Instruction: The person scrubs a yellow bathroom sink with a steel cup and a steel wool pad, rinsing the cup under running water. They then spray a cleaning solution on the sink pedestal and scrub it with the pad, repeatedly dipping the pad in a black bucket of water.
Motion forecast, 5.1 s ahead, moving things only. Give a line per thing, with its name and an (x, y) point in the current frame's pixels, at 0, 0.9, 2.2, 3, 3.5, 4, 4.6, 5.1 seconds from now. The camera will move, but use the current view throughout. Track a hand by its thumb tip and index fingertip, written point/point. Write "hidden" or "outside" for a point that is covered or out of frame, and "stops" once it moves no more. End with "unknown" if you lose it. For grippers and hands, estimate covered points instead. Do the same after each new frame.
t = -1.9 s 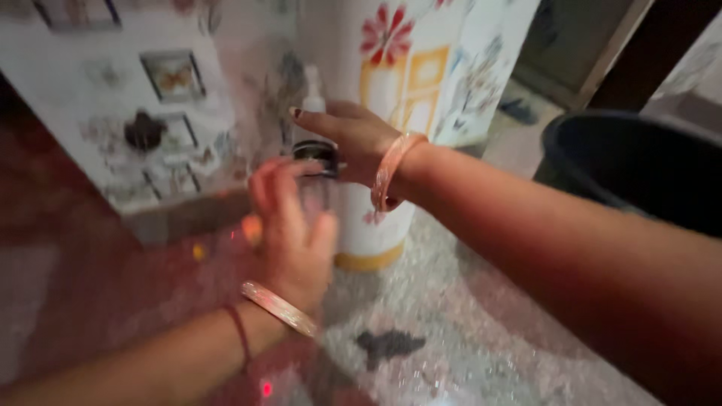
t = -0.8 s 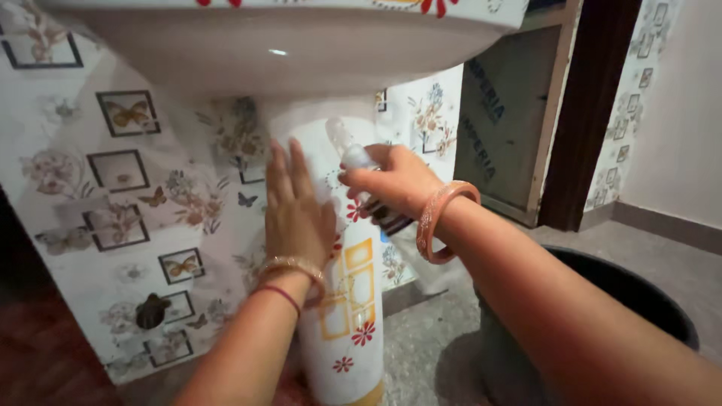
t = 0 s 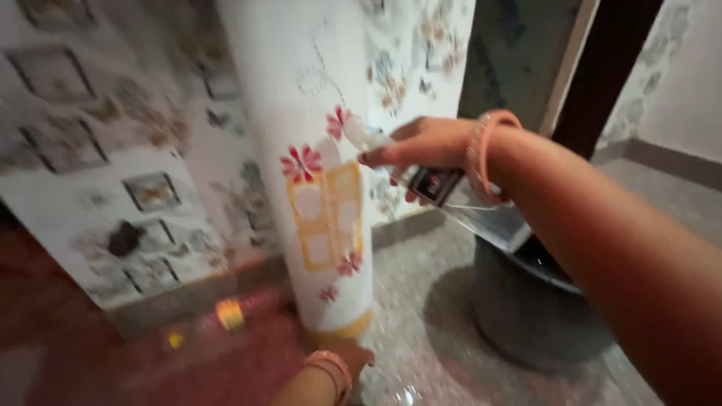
clear spray bottle with black label: (435, 185) (480, 72) (428, 89) (399, 102) (415, 122) (441, 171) (455, 199) (461, 272)
dark steel wool pad: hidden outside (312, 29) outside (294, 43) hidden hidden hidden
left hand: (357, 372)/(364, 364) (363, 101)/(363, 78) (309, 65)/(331, 32) (275, 31)/(280, 3) (298, 86)/(308, 61) (348, 161)/(358, 138) (381, 184)/(374, 182) (359, 288)/(356, 283)
right hand: (361, 161)/(383, 166) outside/(401, 19) outside/(365, 38) (301, 14)/(333, 51) (326, 46)/(346, 86) (373, 103)/(381, 130) (400, 142)/(404, 170) (398, 230)/(416, 249)

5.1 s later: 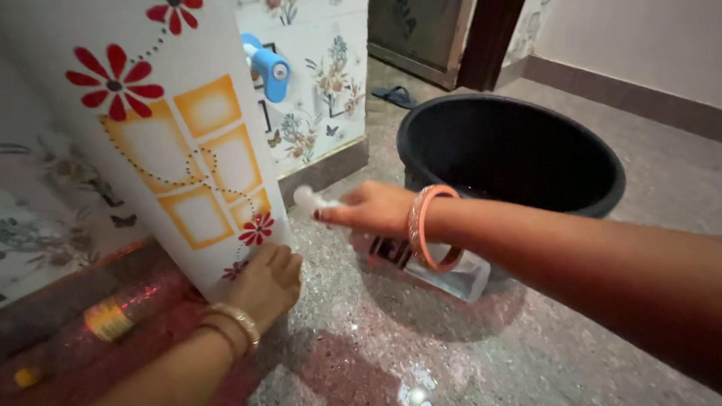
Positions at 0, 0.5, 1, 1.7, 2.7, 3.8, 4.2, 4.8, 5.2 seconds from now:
clear spray bottle with black label: (393, 249) (385, 310) (292, 288) (258, 293) (123, 107) (163, 148) (266, 215) (325, 299) (329, 289)
dark steel wool pad: hidden hidden (192, 234) (174, 248) outside outside (53, 53) (196, 266) hidden
left hand: (283, 286)/(279, 281) (273, 313)/(268, 303) (202, 255)/(204, 230) (171, 233)/(176, 238) outside outside (53, 100)/(11, 29) (178, 293)/(209, 265) (247, 334)/(251, 320)
right hand: (310, 217)/(338, 231) (292, 292)/(325, 302) (174, 241)/(214, 255) (132, 264)/(202, 262) outside outside/(31, 9) (138, 143)/(174, 141) (222, 312)/(243, 290) (269, 300)/(286, 274)

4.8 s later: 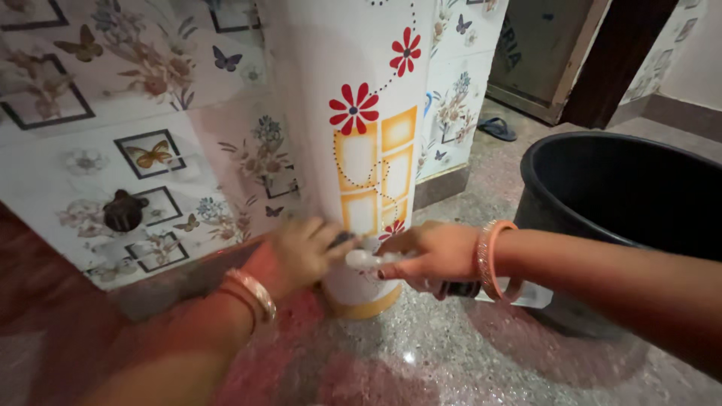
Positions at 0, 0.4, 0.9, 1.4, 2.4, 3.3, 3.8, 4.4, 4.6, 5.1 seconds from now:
clear spray bottle with black label: (459, 286) (448, 283) (462, 288) (496, 290) (502, 285) (465, 206) (548, 96) hidden hidden hidden
dark steel wool pad: (342, 240) hidden hidden hidden hidden (372, 180) (376, 58) hidden hidden hidden
left hand: (325, 259)/(353, 241) (352, 312)/(354, 301) (383, 308)/(385, 300) (394, 315)/(390, 309) (346, 327)/(343, 318) (353, 193)/(368, 176) (351, 73)/(361, 49) unknown
right hand: (380, 276)/(381, 266) (398, 281)/(407, 263) (415, 284)/(434, 281) (433, 268)/(464, 278) (430, 263)/(446, 276) (387, 146)/(409, 177) outside/(418, 44) unknown

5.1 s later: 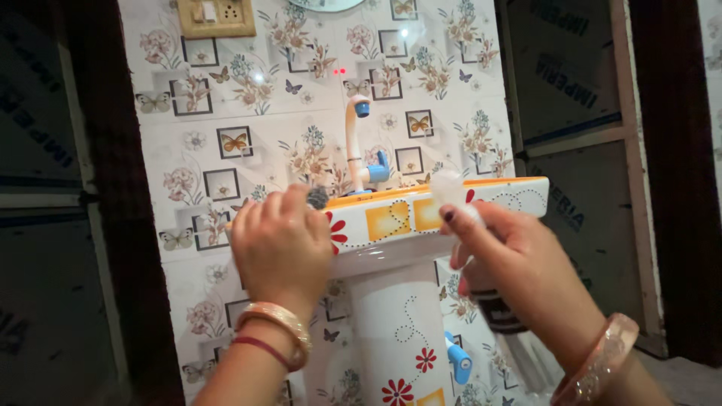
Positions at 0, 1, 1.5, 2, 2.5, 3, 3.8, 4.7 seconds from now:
clear spray bottle with black label: (502, 310) (448, 332) (550, 294) (418, 321) (299, 347) (277, 230) (289, 207) (394, 232)
dark steel wool pad: (315, 198) (327, 219) (337, 228) (347, 238) (240, 214) (252, 221) (264, 227) (293, 216)
left hand: (320, 207)/(314, 189) (323, 240)/(310, 215) (494, 232)/(494, 200) (327, 247)/(336, 223) (227, 218)/(239, 202) (255, 219)/(264, 219) (259, 226)/(272, 219) (288, 233)/(286, 220)
right hand: (449, 209)/(444, 241) (396, 241)/(398, 273) (509, 198)/(493, 224) (382, 222)/(365, 237) (238, 276)/(272, 306) (181, 214)/(249, 227) (208, 191)/(256, 204) (288, 188)/(321, 213)

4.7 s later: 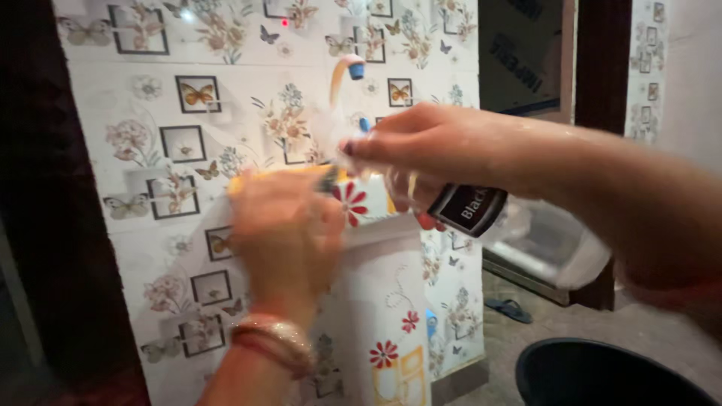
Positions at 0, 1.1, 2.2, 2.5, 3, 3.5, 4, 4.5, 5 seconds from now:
clear spray bottle with black label: (467, 206) (570, 275) (538, 283) (534, 280) (503, 291) (455, 304) (509, 292) (530, 304) (502, 304)
dark steel wool pad: (327, 180) hidden hidden (423, 243) (396, 244) (367, 245) hidden hidden hidden
left hand: (323, 201)/(317, 185) (492, 226)/(497, 205) (456, 246)/(489, 225) (389, 250)/(433, 233) (377, 243)/(416, 217) (322, 275)/(351, 266) (417, 248)/(440, 222) (434, 252)/(438, 240) (429, 291)/(441, 273)
right hand: (349, 149)/(366, 179) (571, 203)/(537, 221) (528, 219)/(501, 236) (519, 216)/(492, 240) (480, 224)/(454, 249) (414, 251)/(405, 275) (494, 228)/(469, 247) (518, 241)/(491, 247) (485, 247)/(461, 258)

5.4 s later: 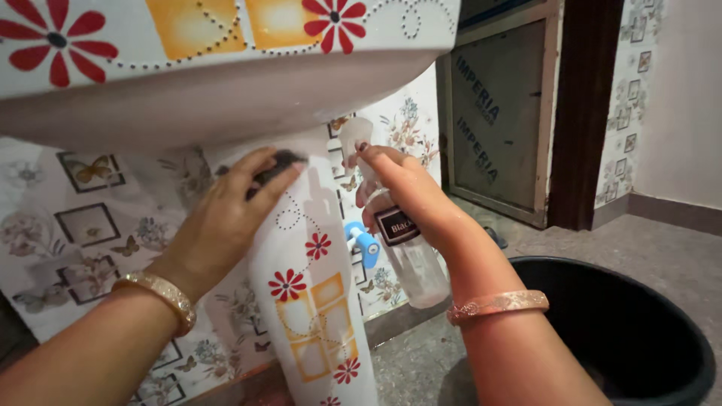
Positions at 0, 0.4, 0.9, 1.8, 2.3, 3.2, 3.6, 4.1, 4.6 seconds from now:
clear spray bottle with black label: (396, 223) (385, 228) (382, 225) (358, 235) (409, 209) outside outside outside hidden
dark steel wool pad: (274, 167) (335, 240) (265, 150) (260, 148) (376, 133) (358, 304) (361, 328) (340, 272) (296, 237)
left hand: (265, 205)/(298, 169) (315, 253)/(331, 241) (238, 178)/(260, 158) (253, 180)/(266, 152) (340, 162)/(339, 154) (352, 327)/(360, 314) (349, 353)/(361, 339) (308, 284)/(323, 271) (266, 232)/(259, 202)
right hand: (368, 150)/(349, 168) (351, 151)/(335, 173) (348, 141)/(329, 160) (337, 158)/(330, 182) (433, 122)/(395, 146) outside/(399, 378) outside (375, 263)/(361, 235) (319, 233)/(294, 224)

